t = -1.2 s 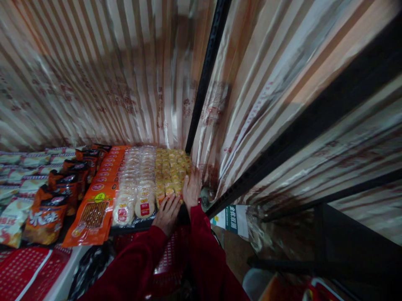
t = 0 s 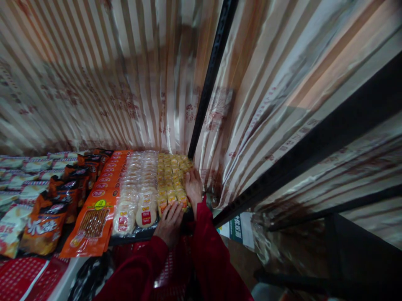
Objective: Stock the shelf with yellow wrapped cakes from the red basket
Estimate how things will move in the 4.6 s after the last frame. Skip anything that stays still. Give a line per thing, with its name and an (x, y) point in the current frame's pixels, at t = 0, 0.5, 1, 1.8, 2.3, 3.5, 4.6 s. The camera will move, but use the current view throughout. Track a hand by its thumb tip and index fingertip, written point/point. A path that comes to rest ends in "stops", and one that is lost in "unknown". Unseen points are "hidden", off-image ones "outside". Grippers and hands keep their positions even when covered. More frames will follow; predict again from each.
left hand: (180, 223)/(184, 210) (180, 224)/(184, 210) (179, 221)/(184, 210) (169, 235)/(175, 222) (172, 233)/(177, 219) (174, 226)/(181, 214) (196, 194)/(199, 185)
right hand: (189, 173)/(189, 168) (190, 174)/(192, 168) (189, 208)/(195, 197) (189, 204)/(195, 194) (189, 204)/(193, 195) (191, 208)/(191, 199) (191, 203)/(199, 190)

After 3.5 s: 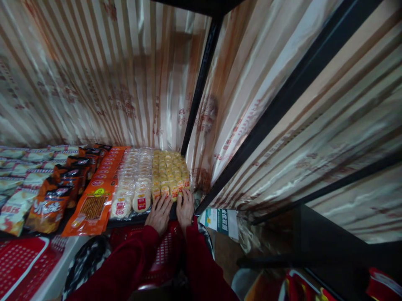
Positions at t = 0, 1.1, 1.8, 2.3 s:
left hand: (166, 212)/(172, 202) (186, 184)/(189, 178) (185, 181)/(188, 175) (187, 179)/(190, 175)
right hand: (181, 196)/(181, 190) (181, 193)/(189, 182) (181, 194)/(187, 182) (180, 194)/(184, 184)

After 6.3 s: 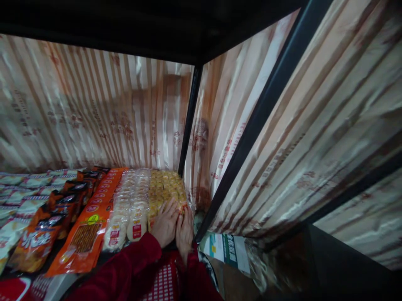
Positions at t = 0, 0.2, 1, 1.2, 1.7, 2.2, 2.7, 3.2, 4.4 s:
left hand: (176, 220)/(181, 210) (167, 228)/(174, 216) (169, 235)/(175, 224) (171, 234)/(175, 224) (167, 232)/(175, 220) (172, 236)/(174, 220) stops
right hand: (180, 218)/(185, 210) (179, 227)/(185, 216) unknown

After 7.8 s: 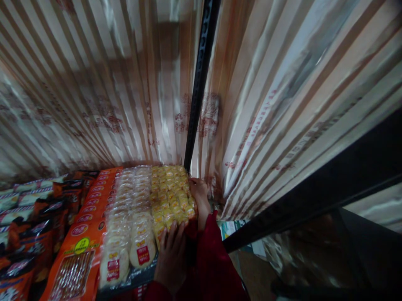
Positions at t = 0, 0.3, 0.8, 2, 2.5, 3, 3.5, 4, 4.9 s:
left hand: (185, 250)/(187, 230) (185, 252)/(187, 231) (182, 249)/(187, 232) (188, 251)/(188, 235) (188, 251)/(188, 234) (187, 252)/(188, 232) (184, 251)/(187, 232) (182, 254)/(187, 232) (179, 256)/(186, 233)
right hand: (190, 181)/(188, 181) (190, 180)/(187, 181) (190, 181)/(187, 175) (188, 181)/(185, 172) (188, 180)/(183, 172) (191, 180)/(188, 175) (199, 198)/(199, 189) (197, 205)/(195, 193) (196, 204)/(193, 193)

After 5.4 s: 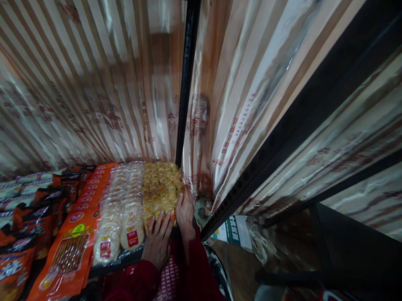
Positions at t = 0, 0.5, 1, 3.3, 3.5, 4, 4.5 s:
right hand: (183, 194)/(184, 185) (184, 179)/(180, 178) (180, 177)/(177, 176) (181, 175)/(177, 179) stops

